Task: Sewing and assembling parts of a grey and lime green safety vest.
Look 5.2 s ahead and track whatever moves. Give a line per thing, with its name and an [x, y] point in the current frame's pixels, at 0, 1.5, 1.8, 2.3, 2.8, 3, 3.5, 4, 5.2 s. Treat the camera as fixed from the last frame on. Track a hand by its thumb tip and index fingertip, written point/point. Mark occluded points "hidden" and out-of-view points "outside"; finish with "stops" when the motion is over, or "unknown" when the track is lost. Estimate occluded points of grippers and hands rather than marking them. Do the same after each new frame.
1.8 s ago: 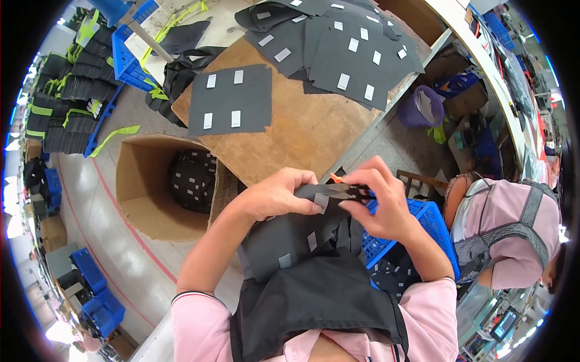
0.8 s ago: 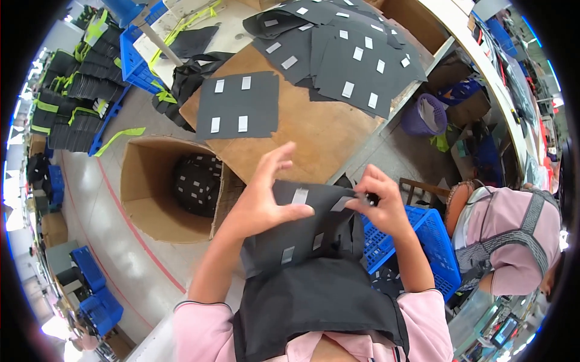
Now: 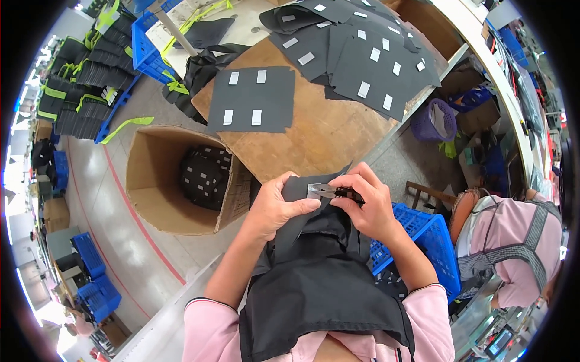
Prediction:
thread snips with orange tip: [339, 192] [339, 194] [352, 186] [314, 127] [349, 210] [347, 230] [339, 189] [345, 191] [348, 200]
grey fabric panel with four tabs: [301, 206] [297, 219] [293, 216] [296, 158] [320, 170] [313, 176] [309, 207] [305, 211] [309, 215]
left hand: [320, 203]/[308, 189] [324, 207]/[317, 192] [318, 202]/[311, 186] [288, 185]/[284, 171] [293, 165]/[291, 155] [294, 170]/[296, 162] [311, 186]/[313, 180] [312, 191]/[317, 186] [321, 203]/[323, 191]
right hand: [335, 199]/[338, 183] [342, 203]/[342, 189] [340, 193]/[345, 175] [310, 135]/[321, 129] [349, 195]/[347, 204] [339, 232]/[339, 234] [338, 194]/[341, 180] [345, 196]/[347, 183] [344, 206]/[349, 193]

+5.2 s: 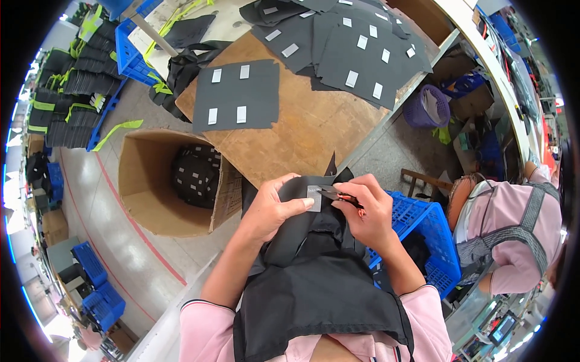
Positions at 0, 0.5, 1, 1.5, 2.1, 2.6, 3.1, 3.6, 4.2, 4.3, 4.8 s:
thread snips with orange tip: [339, 195] [349, 194] [347, 173] [339, 189] [374, 121] [379, 53] [385, 114] [340, 171] [337, 190] [329, 192] [351, 180]
grey fabric panel with four tabs: [297, 215] [298, 217] [311, 217] [314, 212] [237, 116] [224, 96] stops
grey fabric panel with four tabs: [369, 66] [369, 66] [369, 66] [369, 66] [369, 66] [363, 67] [349, 112] [294, 187] [292, 215] [291, 218] [307, 228]
left hand: [311, 200]/[312, 187] [314, 201]/[314, 189] [313, 188]/[309, 177] [310, 184]/[301, 175] [214, 95]/[198, 84] [243, 120]/[222, 98] [340, 108]/[334, 78] [299, 153]/[299, 149] [296, 175]/[301, 175] [296, 178]/[302, 177] [293, 180]/[299, 173]
right hand: [336, 202]/[339, 188] [340, 196]/[344, 183] [333, 178]/[335, 180] [339, 197]/[345, 182] [359, 123]/[370, 108] [375, 57]/[385, 45] [377, 114]/[379, 106] [325, 176]/[338, 155] [330, 191]/[333, 179] [329, 193]/[332, 181] [329, 193]/[342, 189]

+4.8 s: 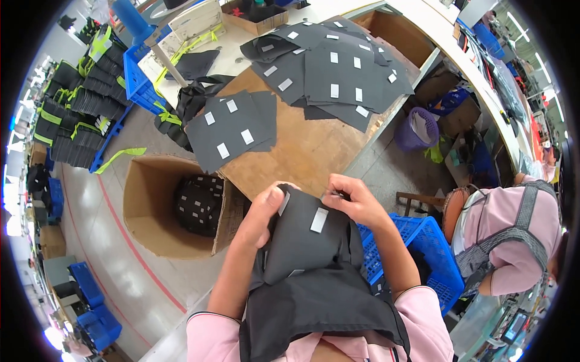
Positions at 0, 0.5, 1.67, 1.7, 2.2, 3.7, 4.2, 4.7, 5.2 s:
thread snips with orange tip: [341, 194] [339, 211] [353, 194] [350, 192] [346, 201] [337, 200] [326, 205] [328, 203] [324, 205]
grey fabric panel with four tabs: [304, 235] [303, 228] [295, 197] [300, 200] [298, 213] [304, 220] [307, 214] [309, 216] [311, 221]
left hand: [290, 194]/[295, 190] [298, 203]/[292, 187] [275, 184]/[239, 156] [275, 190]/[229, 158] [296, 192]/[300, 191] [294, 197]/[293, 187] [305, 207]/[294, 182] [307, 207]/[293, 185] [304, 207]/[290, 180]
right hand: [322, 205]/[333, 202] [331, 213]/[341, 196] [332, 204]/[334, 198] [331, 204]/[335, 199] [333, 204]/[341, 187] [322, 207]/[333, 190] [322, 213]/[328, 196] [318, 212]/[326, 193] [330, 215]/[327, 198]

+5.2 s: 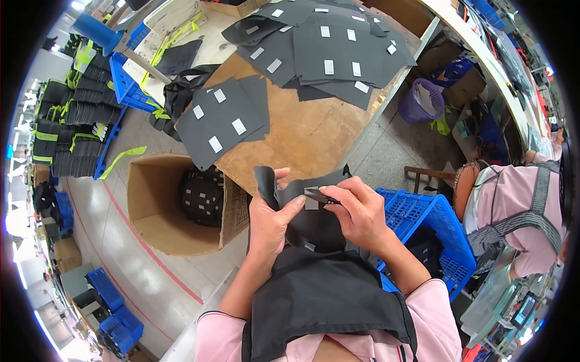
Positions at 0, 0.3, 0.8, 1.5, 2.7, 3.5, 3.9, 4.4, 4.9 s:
thread snips with orange tip: [324, 196] [334, 201] [358, 130] [355, 81] [327, 185] [342, 181] [341, 179] [331, 189] [351, 188]
grey fabric panel with four tabs: [311, 215] [311, 216] [266, 155] [233, 118] stops
grey fabric panel with four tabs: [341, 50] [341, 50] [341, 50] [334, 60] [297, 213] [289, 223] [307, 226] [307, 217] [284, 190]
left hand: [303, 199]/[286, 171] [303, 203]/[287, 172] [249, 141]/[226, 124] [278, 115]/[280, 106] [291, 178]/[296, 170] [294, 181]/[297, 173] [307, 201]/[304, 190] [303, 193]/[302, 172] [264, 167]/[260, 148]
right hand: [332, 205]/[327, 189] [339, 206]/[334, 191] [352, 136]/[353, 120] [359, 85]/[353, 81] [329, 191]/[330, 176] [334, 187]/[338, 171] [324, 194]/[328, 187] [335, 198]/[335, 184] [347, 198]/[351, 177]

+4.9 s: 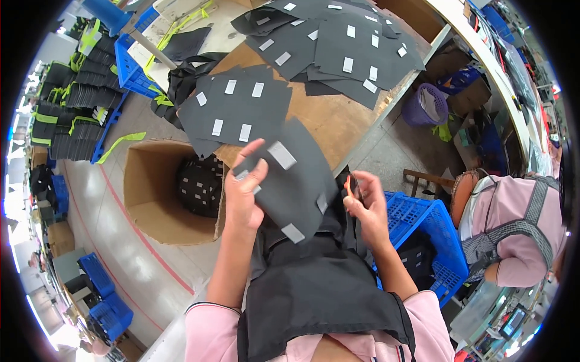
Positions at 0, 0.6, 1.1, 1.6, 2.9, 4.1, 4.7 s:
thread snips with orange tip: [352, 187] [339, 183] [327, 196] [324, 194] [327, 190] [352, 130] [345, 129]
grey fabric panel with four tabs: [285, 186] [311, 202] [297, 204] [298, 208] [301, 201] [238, 111] [238, 111]
grey fabric panel with four tabs: [362, 52] [362, 52] [362, 52] [362, 52] [362, 52] [318, 93] [282, 100]
left hand: [266, 160]/[262, 141] [321, 206]/[312, 175] [316, 200]/[309, 184] [315, 202]/[309, 188] [303, 181]/[297, 174] [281, 107]/[296, 104] [252, 98]/[247, 89]
right hand: [347, 197]/[352, 176] [318, 199]/[320, 188] [325, 203]/[331, 187] [326, 201]/[329, 187] [328, 199]/[330, 183] [350, 129]/[348, 125] [336, 127]/[343, 110]

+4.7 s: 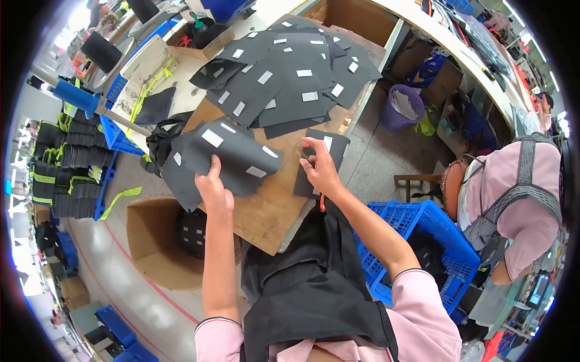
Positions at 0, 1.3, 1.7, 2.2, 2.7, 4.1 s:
thread snips with orange tip: [311, 161] [281, 126] [283, 200] [280, 223] [306, 217] [290, 226]
grey fabric panel with four tabs: [237, 156] [227, 242] [242, 246] [241, 254] [242, 252] [255, 253]
grey fabric panel with four tabs: [323, 163] [305, 116] stops
left hand: [218, 154]/[214, 145] [238, 220]/[236, 208] [256, 223]/[253, 212] [258, 230]/[255, 219] [258, 231]/[257, 221] [272, 230]/[263, 220]
right hand: [303, 161]/[305, 143] [286, 127]/[282, 123] [273, 207]/[268, 184] [288, 226]/[281, 217] [297, 224]/[293, 207] [297, 232]/[294, 222]

